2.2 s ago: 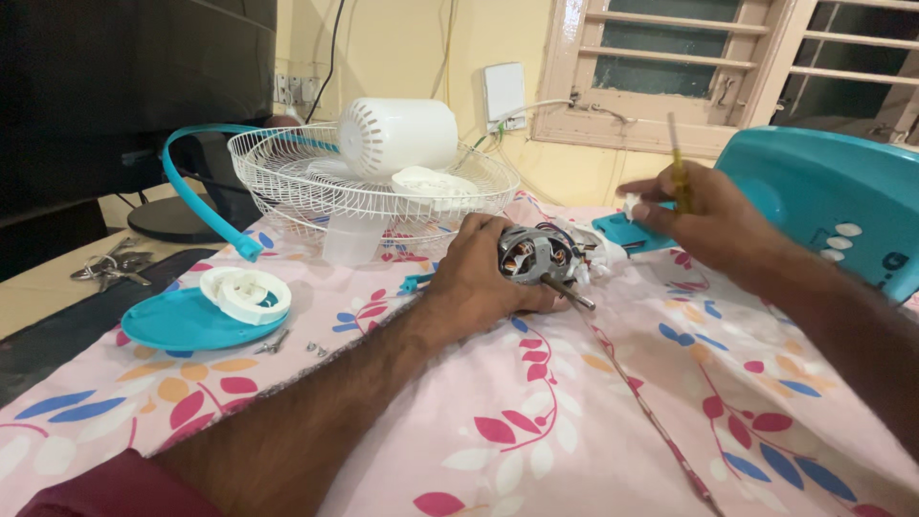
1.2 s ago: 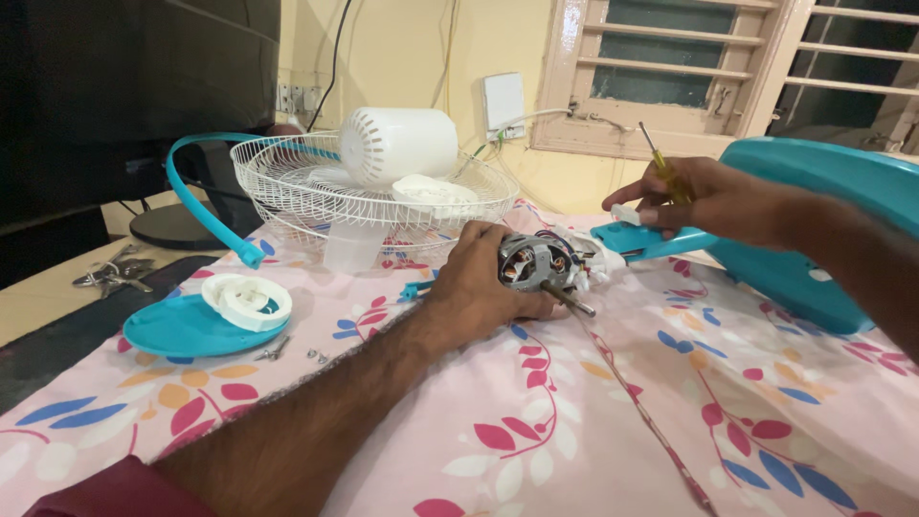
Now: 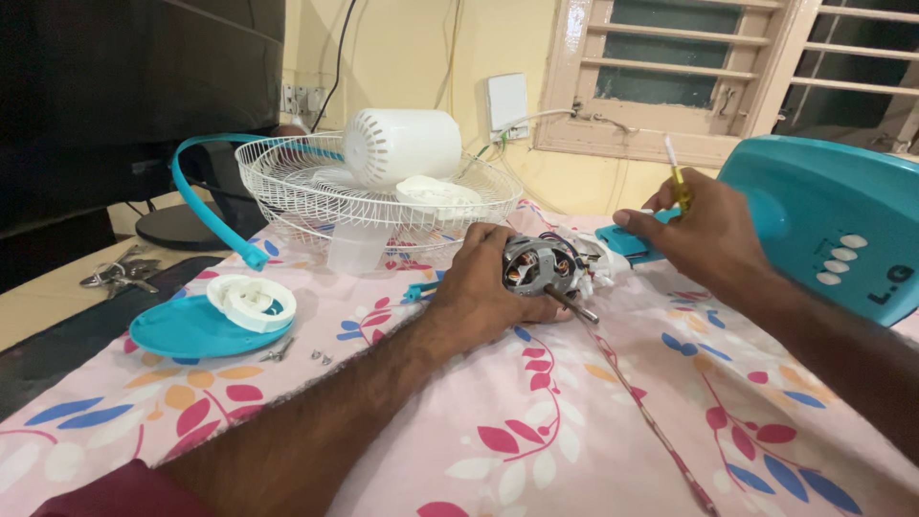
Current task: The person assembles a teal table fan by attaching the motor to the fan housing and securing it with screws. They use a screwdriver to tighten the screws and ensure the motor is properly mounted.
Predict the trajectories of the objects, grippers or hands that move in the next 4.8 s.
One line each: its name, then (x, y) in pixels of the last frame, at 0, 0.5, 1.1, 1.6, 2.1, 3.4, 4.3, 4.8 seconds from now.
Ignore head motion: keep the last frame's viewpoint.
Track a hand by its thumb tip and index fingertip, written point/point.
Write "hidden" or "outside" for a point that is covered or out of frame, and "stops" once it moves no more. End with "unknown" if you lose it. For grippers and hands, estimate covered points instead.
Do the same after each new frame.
yellow-handled screwdriver: (679, 184) (664, 194) (650, 213) (642, 212) (711, 241) (662, 263) (686, 252) (687, 279)
teal fan base with neck: (824, 227) (805, 230) stops
right hand: (620, 224)/(662, 217) (617, 229)/(654, 216) (619, 221)/(653, 212) (619, 220)/(648, 214) (664, 250)/(682, 276) (636, 274)/(648, 290) (665, 255)/(664, 279) (674, 266)/(679, 293)

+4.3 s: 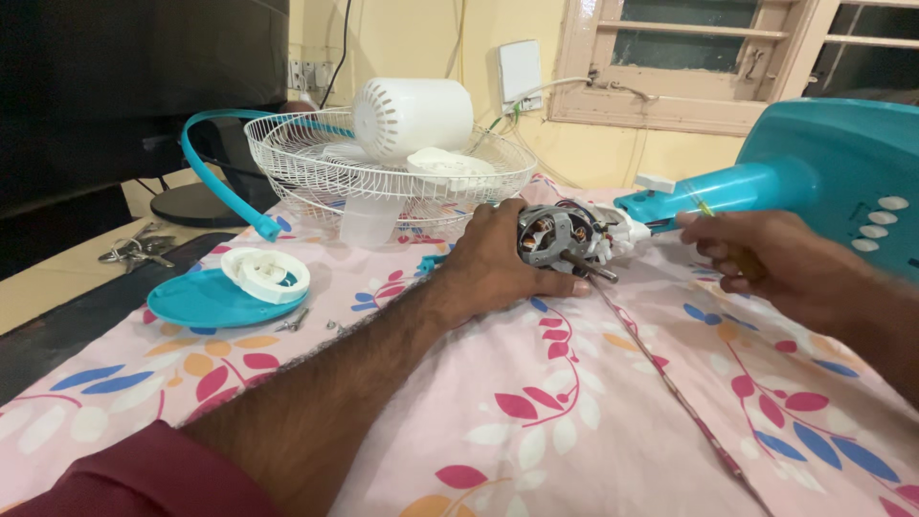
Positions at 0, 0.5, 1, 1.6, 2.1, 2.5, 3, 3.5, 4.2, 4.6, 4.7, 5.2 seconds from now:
yellow-handled screwdriver: (711, 217) (711, 246) (694, 246) (693, 246) (697, 240) (697, 235) (697, 232) (715, 231) (689, 242) (697, 241) (694, 245) (695, 249)
right hand: (688, 221)/(687, 247) (698, 233)/(702, 261) (686, 238)/(692, 258) (686, 238)/(691, 252) (692, 239)/(702, 256) (695, 233)/(699, 244) (699, 238)/(700, 237) (691, 238)/(692, 233) (681, 233)/(690, 245) (696, 237)/(719, 250) (696, 249)/(714, 252) (701, 259)/(722, 262)

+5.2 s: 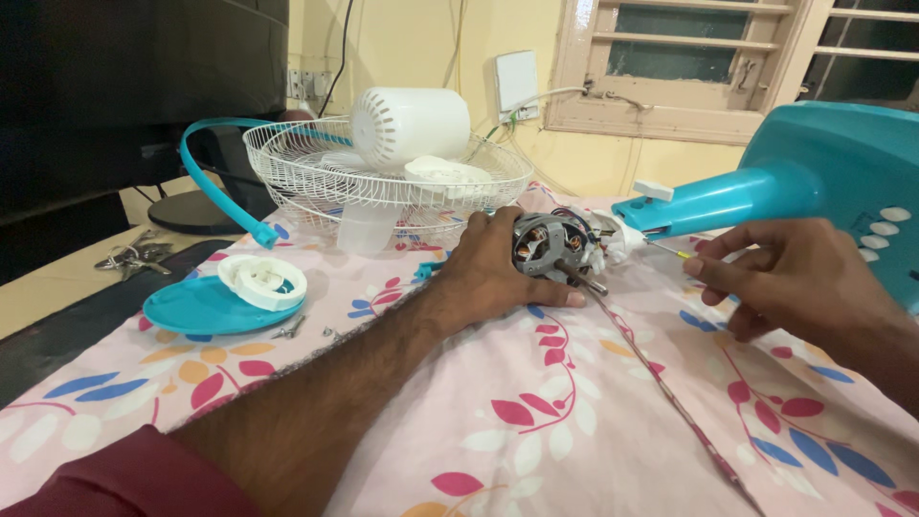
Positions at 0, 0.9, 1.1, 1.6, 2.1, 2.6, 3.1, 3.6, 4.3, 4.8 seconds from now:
yellow-handled screwdriver: (691, 258) (712, 223) (693, 235) (689, 242) (694, 246) (707, 245) (688, 269) (693, 255) (697, 248) (691, 244)
teal fan base with neck: (841, 192) (841, 192) (841, 192) (841, 192) (841, 192) (846, 186) (847, 179) (857, 168) stops
small white tilt knob: (653, 190) (653, 190) (653, 190) (653, 190) (653, 190) (660, 192) (666, 192) (682, 193) (672, 192) (670, 191)
left hand: (575, 307)/(515, 221) (575, 305)/(518, 224) (575, 307)/(518, 224) (573, 307)/(514, 215) (571, 308)/(513, 216) (569, 314)/(518, 212) (570, 315)/(526, 209) stops
right hand: (697, 268)/(718, 271) (675, 238)/(674, 257) (656, 248)/(657, 261) (653, 246)/(659, 270) (652, 259)/(648, 248) (672, 262)/(676, 269) (674, 256)/(670, 282) (693, 262)/(689, 264) (703, 257)/(702, 251) (695, 253)/(696, 245)

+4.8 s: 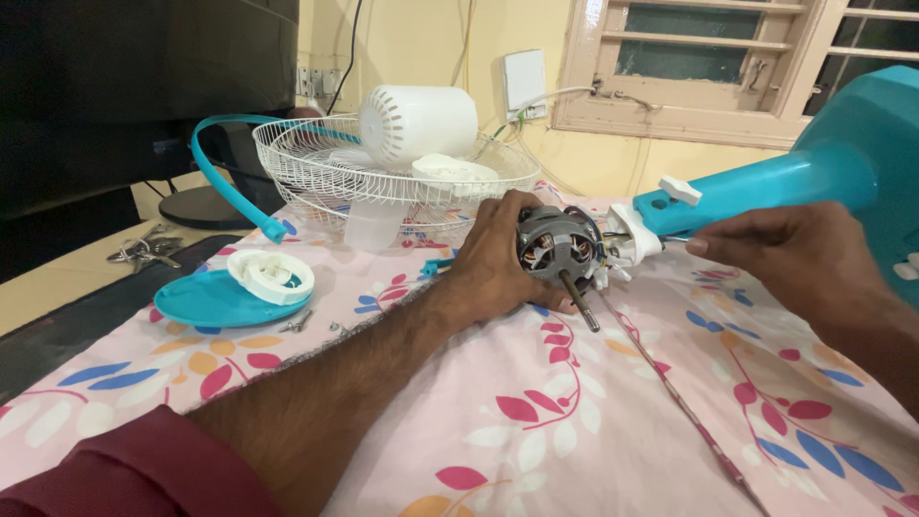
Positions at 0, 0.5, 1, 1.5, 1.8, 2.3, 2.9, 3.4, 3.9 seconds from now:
yellow-handled screwdriver: (699, 243) (692, 244) (692, 251) (692, 258) (672, 261) (663, 296) (654, 302) stops
teal fan base with neck: (869, 172) (866, 177) (872, 173) (864, 184) (855, 202) stops
left hand: (569, 311)/(537, 204) (571, 312)/(537, 205) (566, 307)/(540, 205) (571, 309)/(532, 207) (579, 299)/(524, 204) (472, 285)/(459, 235) (467, 256)/(443, 234) (461, 190)/(436, 184) (441, 126)/(399, 78)
right hand: (703, 252)/(704, 244) (687, 252)/(692, 248) (698, 296)/(703, 294) (703, 255)/(712, 276) (640, 265)/(658, 285) (625, 317)/(642, 317) (620, 324)/(637, 324) stops

